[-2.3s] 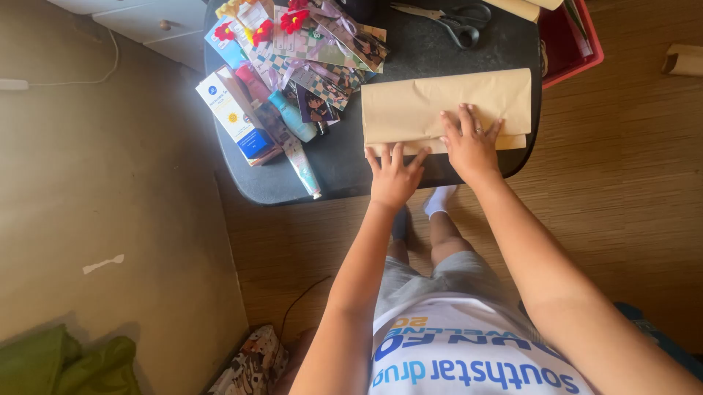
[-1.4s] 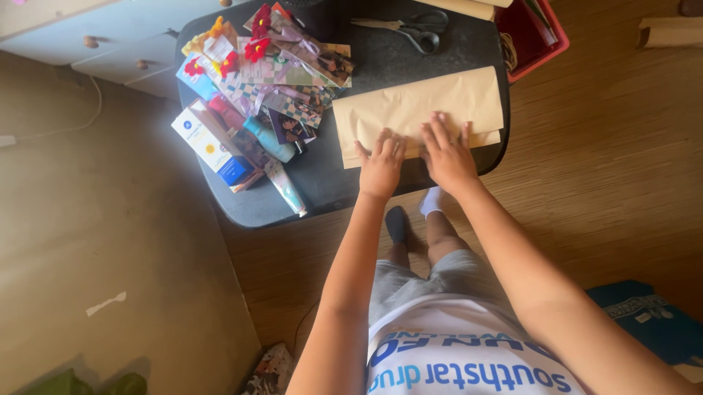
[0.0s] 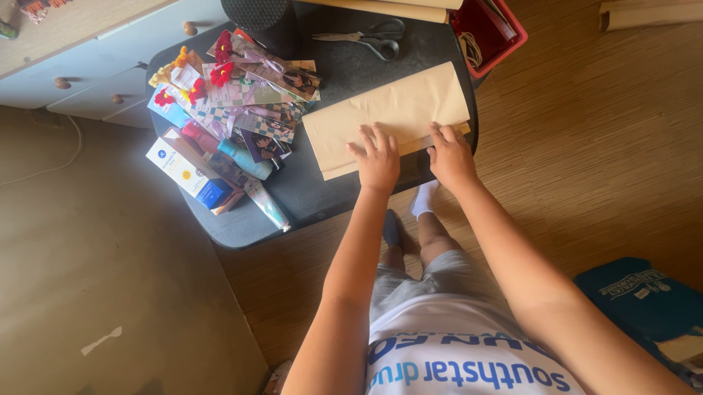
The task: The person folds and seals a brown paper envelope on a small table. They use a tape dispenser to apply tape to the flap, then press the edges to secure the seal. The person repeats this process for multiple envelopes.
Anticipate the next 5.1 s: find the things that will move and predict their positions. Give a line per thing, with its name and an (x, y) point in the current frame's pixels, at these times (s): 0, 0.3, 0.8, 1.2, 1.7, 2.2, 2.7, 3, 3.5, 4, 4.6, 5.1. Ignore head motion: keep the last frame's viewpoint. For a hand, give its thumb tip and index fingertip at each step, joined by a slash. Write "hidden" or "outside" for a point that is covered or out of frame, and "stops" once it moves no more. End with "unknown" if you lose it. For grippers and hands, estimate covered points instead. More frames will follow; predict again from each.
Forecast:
folded brown paper envelope: (387, 118) (390, 118) (386, 117) (389, 112) (384, 115) (386, 118) (380, 117) (380, 116) (380, 115) (383, 118) (397, 122) (394, 21)
left hand: (388, 151)/(383, 140) (392, 149)/(390, 129) (391, 149)/(390, 139) (389, 153)/(388, 149) (357, 152)/(353, 148) (398, 173)/(392, 141) (410, 171)/(388, 138) (412, 169)/(388, 136) (399, 157)/(390, 132) (388, 155)/(386, 150) (394, 147)/(391, 142) (369, 21)/(358, 34)
right hand: (429, 149)/(430, 124) (430, 151)/(425, 131) (432, 145)/(424, 128) (408, 152)/(409, 141) (400, 140)/(405, 137) (399, 143)/(406, 138) (419, 143)/(427, 133) (430, 134)/(437, 131) (452, 120)/(454, 119) (410, 143)/(408, 141) (416, 156)/(421, 147) (380, 47)/(394, 54)

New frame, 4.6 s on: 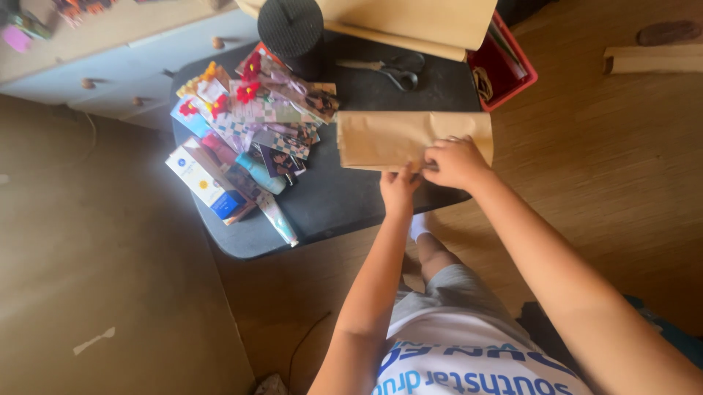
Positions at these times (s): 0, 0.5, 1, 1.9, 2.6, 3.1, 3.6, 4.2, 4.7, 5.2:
folded brown paper envelope: (413, 139) (422, 46) outside outside outside (371, 46) (334, 102) (330, 106) (331, 107) (375, 81)
left hand: (408, 163)/(405, 158) (399, 44)/(386, 55) outside outside outside (398, 101)/(359, 58) (370, 150)/(315, 113) (323, 136)/(292, 113) (301, 126)/(277, 113) (340, 126)/(336, 131)
right hand: (429, 174)/(435, 165) (405, 68)/(418, 76) outside outside outside (379, 80)/(385, 79) (344, 130)/(370, 101) (338, 140)/(364, 107) (358, 94)/(353, 82) (387, 79)/(381, 69)

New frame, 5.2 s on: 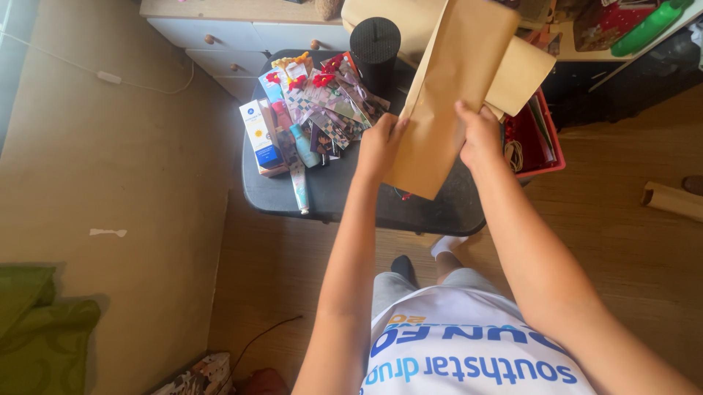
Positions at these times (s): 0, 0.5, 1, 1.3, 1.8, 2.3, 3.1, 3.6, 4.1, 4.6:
folded brown paper envelope: (448, 99) (425, 125) (430, 121) (432, 123) (426, 118) (457, 102) (407, 152) (397, 160) (403, 164) (406, 179)
left hand: (405, 121)/(399, 126) (408, 93)/(392, 66) (422, 135)/(414, 110) (422, 126)/(419, 112) (418, 104)/(415, 105) (369, 128)/(345, 130) (354, 167)/(343, 165) (431, 178)/(415, 147) (439, 177)/(417, 156) (439, 165)/(423, 137)
right hand: (460, 101)/(457, 94) (436, 123)/(438, 110) (439, 134)/(440, 118) (433, 134)/(434, 119) (430, 135)/(434, 124) (473, 117)/(480, 105) (449, 150)/(448, 155) (443, 192)/(441, 194) (464, 166)/(459, 161) (466, 175)/(468, 178)

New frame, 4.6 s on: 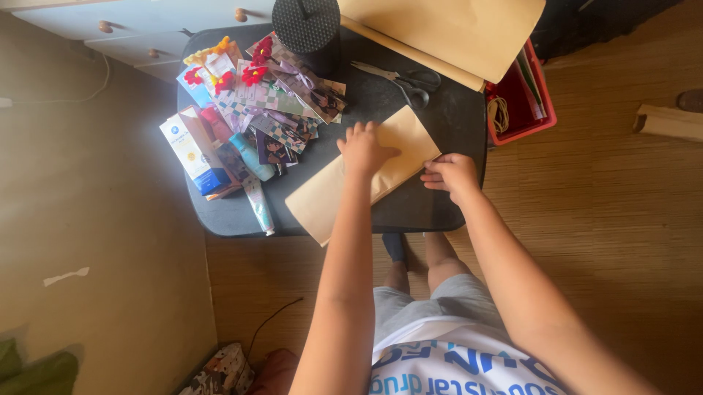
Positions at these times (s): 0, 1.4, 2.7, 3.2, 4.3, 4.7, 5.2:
folded brown paper envelope: (365, 176) (364, 127) (357, 123) (367, 164) (367, 173) (363, 175) (355, 189)
left hand: (398, 155)/(375, 126) (317, 138)/(308, 125) (369, 149)/(327, 147) (312, 174)/(312, 171) (313, 203)/(301, 205) (317, 204)/(297, 204) (377, 171)/(374, 148)
right hand: (428, 162)/(431, 164) (395, 116)/(394, 102) (385, 116)/(377, 96) (372, 151)/(368, 119) (426, 161)/(426, 156) (422, 163)/(423, 156) (402, 165)/(386, 150)

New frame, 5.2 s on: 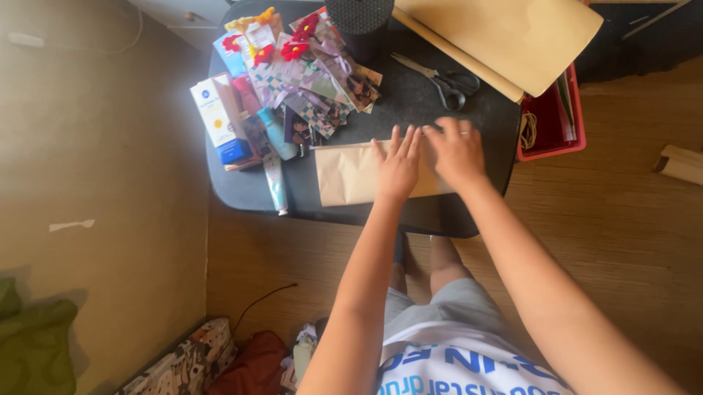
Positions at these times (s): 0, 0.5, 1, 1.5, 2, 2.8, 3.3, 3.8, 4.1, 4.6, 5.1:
folded brown paper envelope: (390, 170) (398, 164) (403, 163) (405, 176) (409, 196) (409, 196) (409, 196) (409, 196) (402, 178) stops
left hand: (416, 154)/(417, 129) (408, 156)/(393, 132) (452, 162)/(447, 130) (449, 133)/(446, 125) outside/(520, 2) outside outside (462, 82)/(453, 67) (438, 146)/(419, 127) (448, 154)/(437, 131) (440, 158)/(429, 143)
right hand: (444, 150)/(429, 132) (435, 151)/(428, 128) (478, 137)/(491, 119) (473, 124)/(477, 123) outside outside outside (513, 29)/(508, 26) (459, 111)/(450, 85) (437, 123)/(431, 114) (427, 133)/(424, 128)

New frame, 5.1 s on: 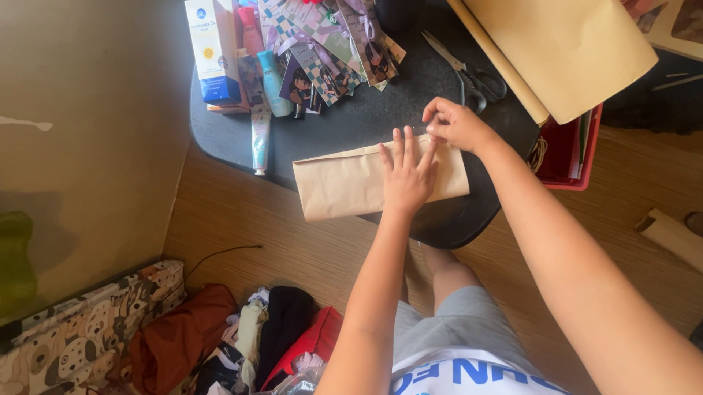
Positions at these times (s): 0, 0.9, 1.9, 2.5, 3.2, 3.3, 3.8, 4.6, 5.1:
folded brown paper envelope: (380, 177) (384, 175) (428, 166) (428, 166) (428, 166) (428, 166) (398, 159) (405, 153) (407, 155)
left hand: (434, 163)/(427, 141) (432, 157)/(417, 134) (534, 85)/(519, 56) outside outside outside (349, 155)/(349, 124) (352, 151)/(331, 135) (351, 150)/(337, 129)
right hand: (428, 129)/(426, 122) (426, 134)/(428, 127) (561, 34)/(556, 34) outside outside outside (380, 111)/(381, 114) (347, 130)/(353, 125) (348, 129)/(354, 124)

